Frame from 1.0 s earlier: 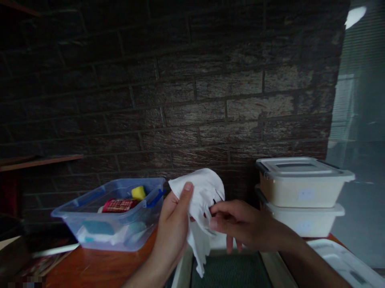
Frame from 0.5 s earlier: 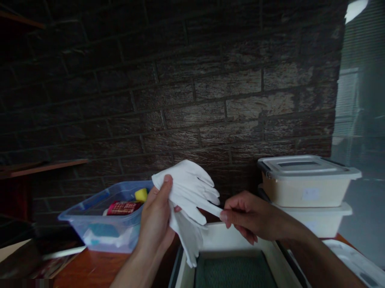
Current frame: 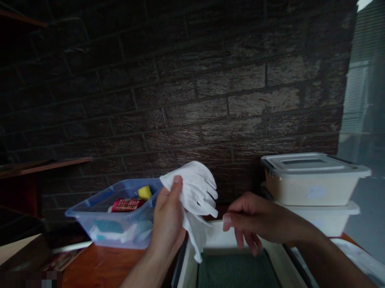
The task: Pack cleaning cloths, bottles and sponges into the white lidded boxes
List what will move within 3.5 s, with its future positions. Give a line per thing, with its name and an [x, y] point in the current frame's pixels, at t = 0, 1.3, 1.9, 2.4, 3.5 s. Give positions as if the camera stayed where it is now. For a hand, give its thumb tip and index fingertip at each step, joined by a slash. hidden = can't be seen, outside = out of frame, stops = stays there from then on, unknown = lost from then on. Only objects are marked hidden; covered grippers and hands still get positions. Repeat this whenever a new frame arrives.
white cotton glove: [194, 184] [200, 192] [230, 216] [214, 213] [229, 240]
white cotton glove: [195, 234] [189, 238] [199, 246] [189, 239] outside
left hand: [186, 178]/[187, 173] [193, 181]/[194, 177] [220, 197]/[220, 199] [206, 188]/[206, 192] [210, 224]/[200, 228]
right hand: [223, 220]/[229, 237] [228, 199]/[237, 211] [229, 195]/[227, 205] [227, 226]/[218, 222] [219, 221]/[221, 223]

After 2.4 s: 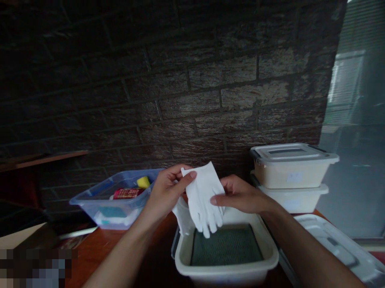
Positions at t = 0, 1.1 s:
white cotton glove: [204, 194] [216, 215]
white cotton glove: [182, 214] [140, 267]
left hand: [197, 174]/[198, 178] [199, 202]/[192, 207]

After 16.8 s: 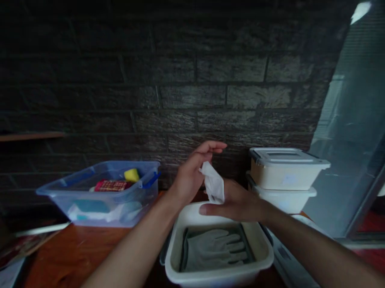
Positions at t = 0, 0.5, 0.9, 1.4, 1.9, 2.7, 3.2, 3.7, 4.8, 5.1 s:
white cotton glove: [214, 183] [222, 189] [216, 201] [207, 185] [228, 211] [221, 203] [212, 199] [213, 197] [224, 202] [220, 197]
left hand: [210, 156]/[225, 147] [217, 174]/[217, 174] [216, 176]/[208, 192] [197, 157]/[197, 162] [221, 182]/[224, 176] [225, 182]/[219, 194] [219, 177]/[217, 187] [223, 189]/[220, 190] [218, 179]/[215, 189] [209, 168]/[208, 182]
right hand: [205, 204]/[201, 190] [222, 169]/[219, 181] [222, 177]/[222, 192] [219, 181]/[218, 191] [222, 189]/[226, 200] [230, 176]/[227, 179] [224, 183]/[216, 185] [225, 181]/[221, 183] [225, 175]/[231, 186] [232, 168]/[234, 184]

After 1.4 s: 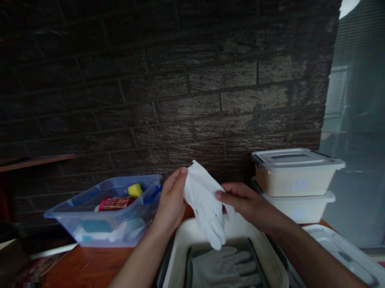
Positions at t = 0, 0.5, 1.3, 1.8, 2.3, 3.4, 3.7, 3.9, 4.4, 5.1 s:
white cotton glove: [205, 200] [229, 230] [220, 219] [210, 216] [212, 212] [223, 219] [219, 213] [220, 205] [212, 214] [218, 205]
left hand: [191, 169]/[194, 174] [220, 195]/[223, 187] [223, 195]/[219, 208] [216, 189]/[216, 200] [222, 203]/[221, 204] [215, 192]/[214, 203] [204, 181]/[206, 196] [196, 177]/[198, 193] [209, 183]/[210, 195] [198, 177]/[198, 195]
right hand: [216, 195]/[217, 206] [219, 204]/[226, 215] [227, 188]/[226, 191] [222, 197]/[216, 198] [224, 194]/[220, 195] [222, 188]/[231, 199] [230, 178]/[234, 196] [237, 172]/[241, 189] [221, 188]/[223, 201] [234, 174]/[237, 193]

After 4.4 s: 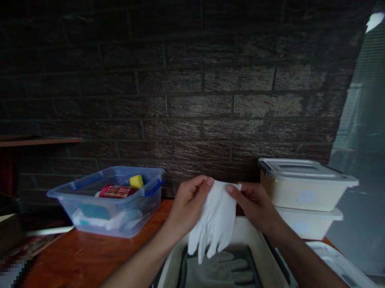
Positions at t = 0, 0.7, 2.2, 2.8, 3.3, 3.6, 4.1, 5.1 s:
white cotton glove: [217, 214] [224, 207] [231, 201] [225, 209] [227, 200] [230, 198] [231, 211] [212, 214]
left hand: [217, 182]/[216, 195] [206, 175]/[204, 194] [209, 179]/[208, 196] [222, 187]/[226, 189] [215, 180]/[210, 195] [212, 179]/[207, 198] [230, 192]/[230, 196] [211, 178]/[208, 184]
right hand: [228, 190]/[229, 204] [244, 177]/[244, 197] [250, 171]/[249, 190] [226, 187]/[221, 194] [239, 176]/[233, 194] [244, 172]/[236, 188] [233, 181]/[231, 201] [218, 209]/[223, 221]

